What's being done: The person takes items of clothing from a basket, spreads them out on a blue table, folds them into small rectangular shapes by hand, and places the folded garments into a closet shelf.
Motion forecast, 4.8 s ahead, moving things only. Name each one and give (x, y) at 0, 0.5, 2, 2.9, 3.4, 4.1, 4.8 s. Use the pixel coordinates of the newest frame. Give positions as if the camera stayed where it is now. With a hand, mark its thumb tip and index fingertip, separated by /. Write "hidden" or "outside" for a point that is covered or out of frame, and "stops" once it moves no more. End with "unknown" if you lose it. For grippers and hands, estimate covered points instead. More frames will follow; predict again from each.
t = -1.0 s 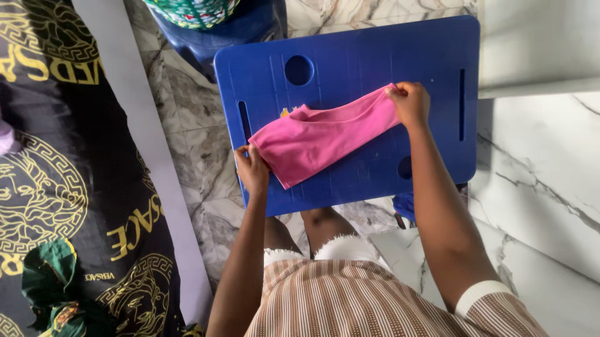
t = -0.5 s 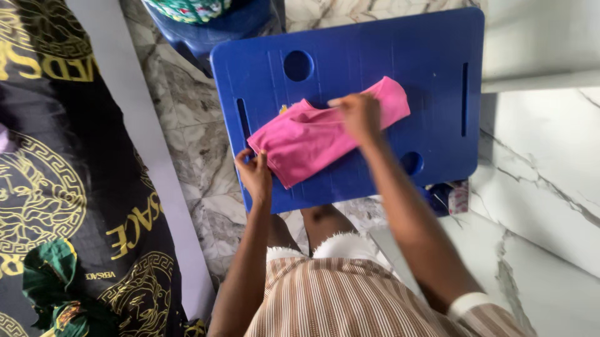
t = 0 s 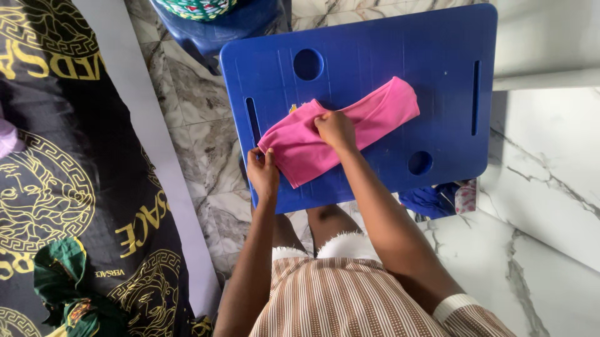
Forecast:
pink sleeveless top: (330, 134) (328, 134) (352, 132) (363, 133) (364, 130) (343, 145) (341, 147)
left hand: (270, 148)/(265, 151) (269, 146)/(267, 150) (294, 183)/(299, 176) (306, 191)/(314, 175) (346, 195)/(352, 160) (326, 188)/(332, 173) (317, 148)/(307, 147)
right hand: (315, 117)/(316, 122) (313, 107)/(318, 104) (339, 146)/(339, 147) (392, 112)/(437, 106) (414, 103)/(420, 96) (337, 165)/(341, 160) (320, 156)/(335, 134)

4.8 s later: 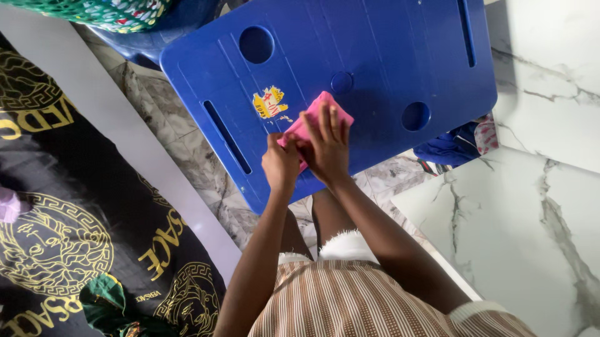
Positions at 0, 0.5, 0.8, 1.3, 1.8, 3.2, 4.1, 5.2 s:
pink sleeveless top: (316, 126) (311, 136) (305, 149) (309, 148) (310, 139) (375, 304) outside (580, 246)
left hand: (291, 135)/(282, 136) (283, 151)/(273, 153) (280, 167)/(291, 169) (295, 175)/(311, 154) (299, 138)/(291, 140) (378, 306)/(352, 286) outside (559, 236)/(555, 227)
right hand: (295, 143)/(304, 114) (294, 192)/(294, 148) (301, 189)/(294, 159) (304, 176)/(303, 154) (314, 134)/(324, 130) (423, 292)/(403, 267) outside outside

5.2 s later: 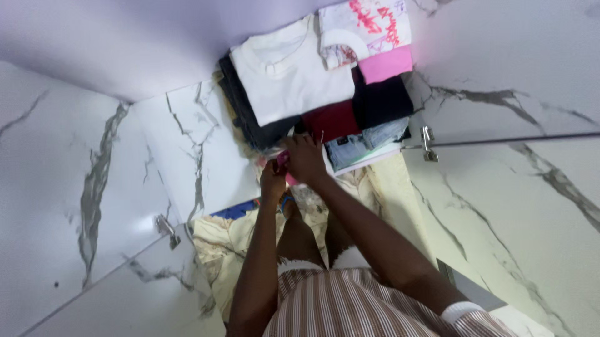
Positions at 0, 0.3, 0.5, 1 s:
pink sleeveless top: (285, 165) (295, 143) (294, 142) (291, 140)
left hand: (286, 165)/(281, 162) (284, 150)/(281, 154) (287, 145)/(283, 149) (296, 156)/(285, 146)
right hand: (286, 163)/(285, 144) (299, 170)/(291, 145) (304, 167)/(295, 139) (293, 160)/(290, 135)

